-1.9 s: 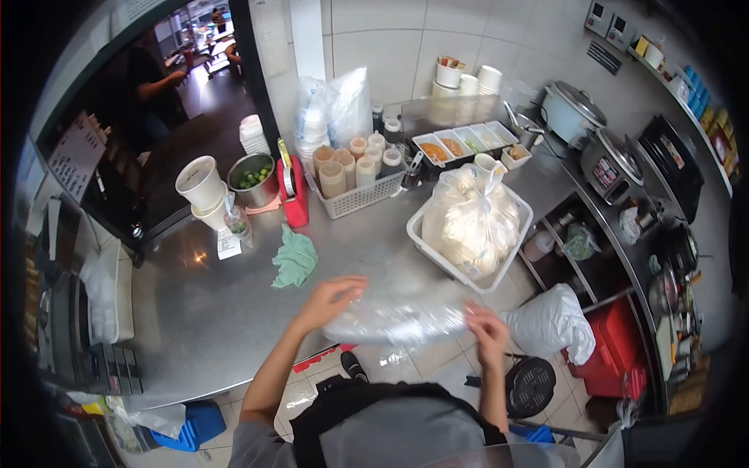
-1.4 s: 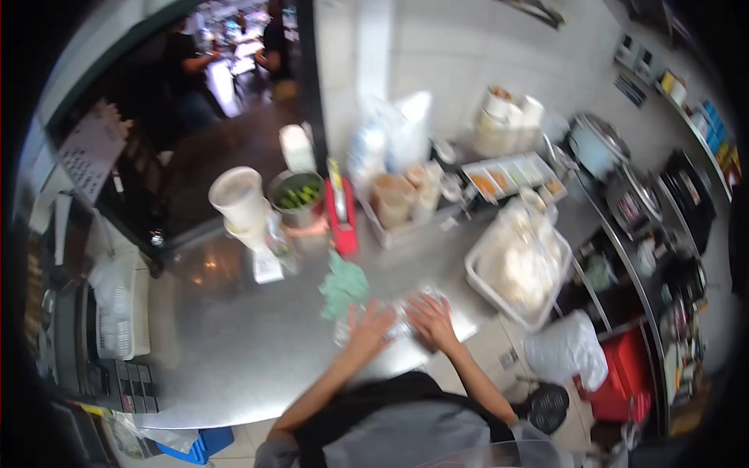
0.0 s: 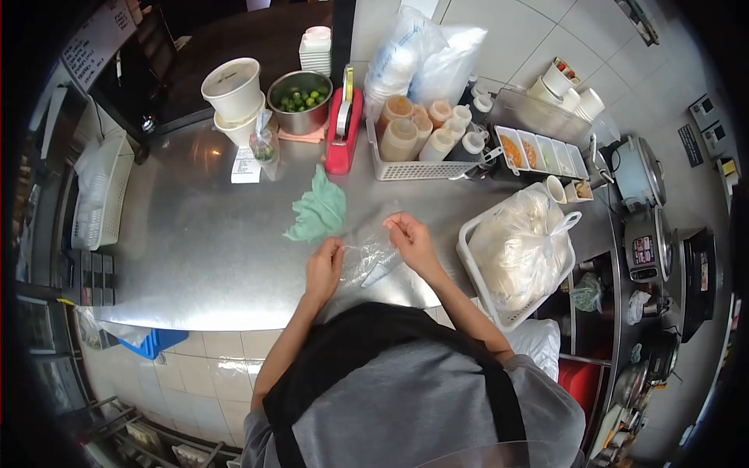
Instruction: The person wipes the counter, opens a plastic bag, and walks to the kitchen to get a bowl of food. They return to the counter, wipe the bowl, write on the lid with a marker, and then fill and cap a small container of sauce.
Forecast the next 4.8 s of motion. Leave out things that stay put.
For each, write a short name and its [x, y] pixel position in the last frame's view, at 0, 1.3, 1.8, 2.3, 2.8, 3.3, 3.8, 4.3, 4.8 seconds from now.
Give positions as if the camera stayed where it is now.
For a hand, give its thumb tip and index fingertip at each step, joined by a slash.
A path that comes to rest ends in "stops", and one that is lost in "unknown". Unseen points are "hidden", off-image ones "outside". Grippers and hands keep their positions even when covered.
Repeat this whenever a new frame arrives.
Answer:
clear plastic bag: [369, 260] [388, 289] [398, 276] [376, 256] [365, 242] [359, 236] [380, 222] stops
stack of clear plastic cups: [377, 267] [377, 323] [407, 298] [382, 264] [362, 259] [361, 258] [352, 255] [343, 264] [351, 241]
stack of clear plastic cups: hidden [384, 270] [395, 256] [364, 238] [390, 213] stops
left hand: [344, 251]/[342, 250] [382, 314]/[366, 298] [344, 343]/[337, 337] [328, 290]/[326, 287] [320, 289]/[307, 270] [314, 267]/[311, 247] [296, 269]/[282, 246] [323, 289]/[311, 262] [359, 280]/[335, 241]
right hand: [384, 236]/[381, 225] [413, 308]/[422, 286] [440, 318]/[445, 307] [420, 277]/[426, 268] [377, 260]/[366, 247] [377, 274]/[366, 250] [372, 270]/[366, 242] [372, 273]/[367, 245] [357, 283]/[357, 258]

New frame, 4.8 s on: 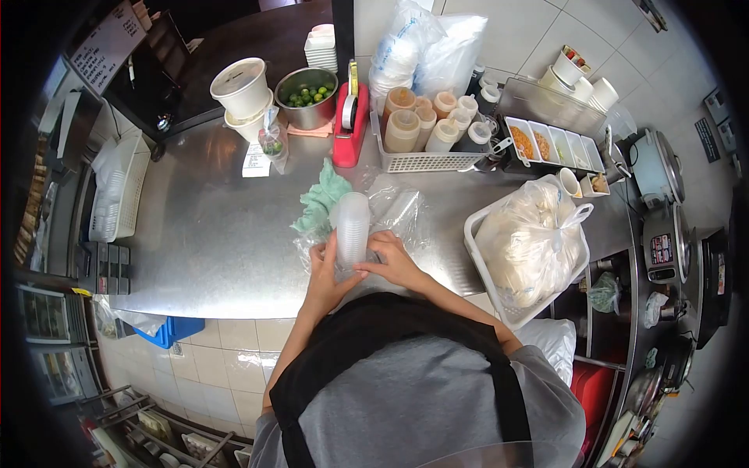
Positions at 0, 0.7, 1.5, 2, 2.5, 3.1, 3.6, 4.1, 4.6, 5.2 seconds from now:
stack of clear plastic cups: [352, 232] [452, 246] [564, 38] [524, 70] [512, 80] [521, 82] [521, 82] [517, 83] [515, 84] [522, 92]
left hand: [359, 270]/[335, 231] [420, 262]/[446, 215] [545, 54]/[537, 24] [520, 87]/[521, 84] [521, 93]/[521, 86] [522, 94]/[516, 91] [505, 94]/[503, 93] [500, 100]/[500, 100] [499, 95]/[500, 92] [517, 81]/[521, 74]
right hand: [358, 273]/[360, 248] [486, 272]/[441, 207] [561, 58]/[549, 19] [528, 77]/[512, 65] [518, 85]/[506, 78] [521, 89]/[507, 76] [521, 89]/[509, 79] [521, 91]/[505, 79] [520, 92]/[512, 89] [516, 96]/[513, 88]

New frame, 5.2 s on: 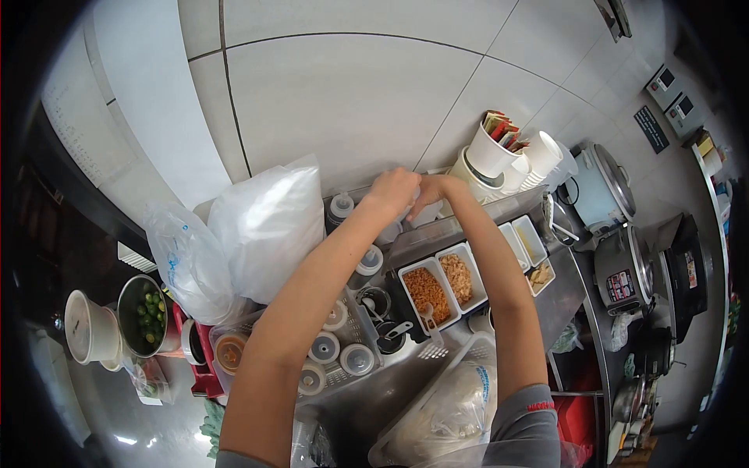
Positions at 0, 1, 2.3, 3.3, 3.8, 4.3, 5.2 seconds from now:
clear plastic bag: [311, 445] hidden hidden [270, 439] [273, 420] [264, 425] [255, 433]
stack of clear plastic cups: [421, 211] [409, 198] [399, 206] hidden hidden hidden hidden
stack of clear plastic cups: [289, 445] [289, 445] [289, 445] [289, 445] [285, 450] [268, 452] [255, 464]
left hand: [410, 202]/[415, 185] [384, 217]/[380, 210] [387, 195]/[385, 191] outside outside/[273, 467] outside outside/[232, 467]
right hand: [412, 219]/[407, 195] [416, 209]/[407, 198] [408, 199]/[405, 181] outside [303, 440]/[294, 418] [283, 446]/[275, 448] outside/[270, 459]

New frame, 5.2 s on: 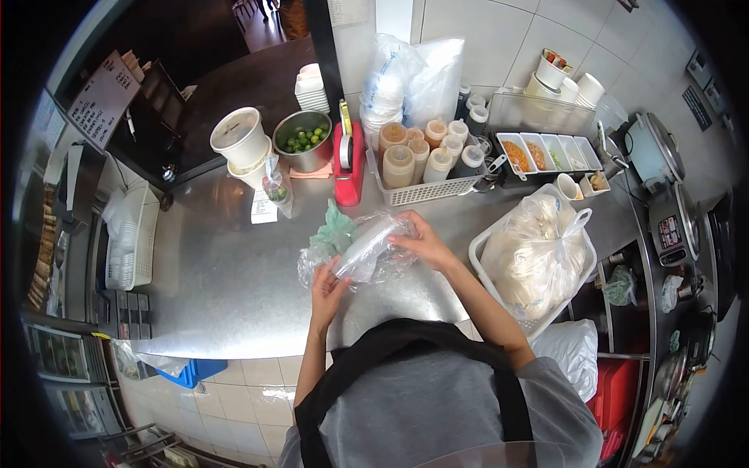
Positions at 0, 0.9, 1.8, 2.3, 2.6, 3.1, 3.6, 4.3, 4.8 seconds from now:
clear plastic bag: [360, 252] [362, 252] [365, 271] stops
stack of clear plastic cups: [365, 248] [335, 255] [404, 150] [494, 62] [488, 73] [485, 79] [482, 81] [478, 85] [485, 87]
left hand: [347, 279]/[336, 258] [302, 278]/[318, 262] [385, 200]/[388, 181] [506, 33]/[483, 32] [490, 46]/[487, 56] [498, 67]/[491, 70] [500, 70]/[498, 72] [500, 73]/[492, 74] [440, 116]/[442, 103]
right hand: [394, 234]/[392, 222] [380, 231]/[375, 218] [439, 169]/[461, 105] [510, 41]/[503, 51] [504, 49]/[496, 66] [501, 67]/[497, 79] [492, 64]/[494, 66] [491, 96]/[493, 67] [487, 70]/[496, 46]

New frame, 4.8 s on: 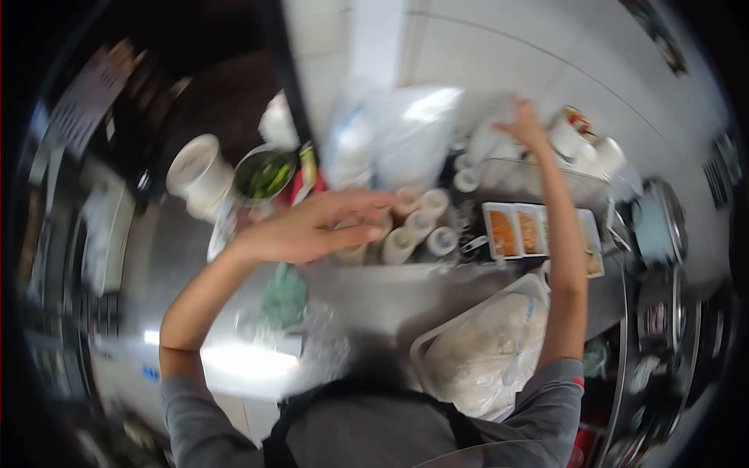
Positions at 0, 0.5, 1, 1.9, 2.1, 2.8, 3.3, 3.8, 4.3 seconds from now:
clear plastic bag: [298, 333] [314, 334] [292, 349] [119, 383] [115, 400] [109, 356] hidden hidden hidden
left hand: [375, 240]/[392, 205] [288, 356]/[249, 309] [217, 393]/[208, 383] [119, 423]/[109, 415] [99, 412]/[98, 408] [100, 361]/[96, 360] [73, 342]/[73, 340] [77, 327]/[73, 319] [79, 323]/[75, 315]
right hand: [488, 129]/[507, 97] [305, 355]/[301, 353] [289, 380]/[285, 375] [101, 395]/[99, 383] [100, 410]/[98, 403] [113, 374]/[117, 373] [178, 419]/[183, 419] outside outside

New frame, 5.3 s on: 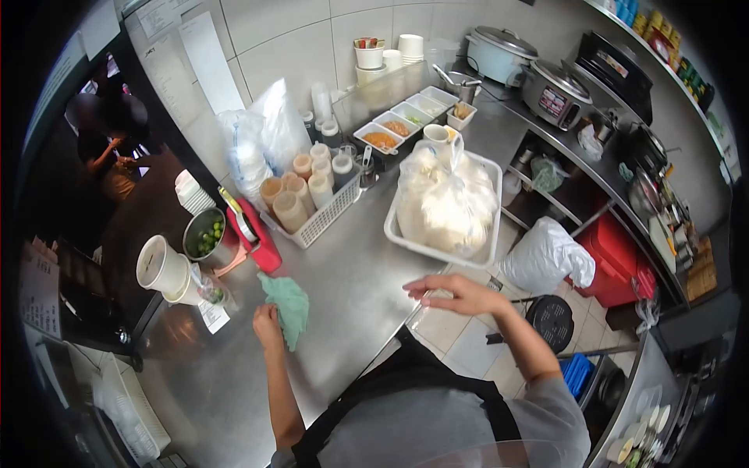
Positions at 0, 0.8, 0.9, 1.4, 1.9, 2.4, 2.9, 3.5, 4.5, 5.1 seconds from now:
small clear sauce cup: hidden hidden [322, 78] [273, 189] [265, 398] [254, 392] [267, 372] [252, 379] [282, 327] [288, 304]
squeeze bottle of brown sauce: [331, 133] [331, 133] [331, 133] [331, 133] [327, 129] [314, 71] [314, 180] [335, 240] [326, 253] [304, 252]
left hand: [274, 310]/[272, 307] [301, 320]/[282, 311] [302, 330]/[284, 322] [295, 209]/[267, 193] [274, 385]/[255, 387] [264, 387]/[246, 388] [281, 369]/[263, 366] [266, 377]/[248, 371] [301, 326]/[272, 314] [301, 306]/[276, 292]
right hand: [423, 300]/[409, 286] [308, 90]/[320, 80] [309, 85]/[320, 74] [278, 180]/[283, 170] [321, 143]/[326, 123] [312, 68]/[325, 36] [327, 154]/[312, 158] [356, 223]/[347, 224] [323, 269]/[322, 232] [302, 268]/[288, 268]

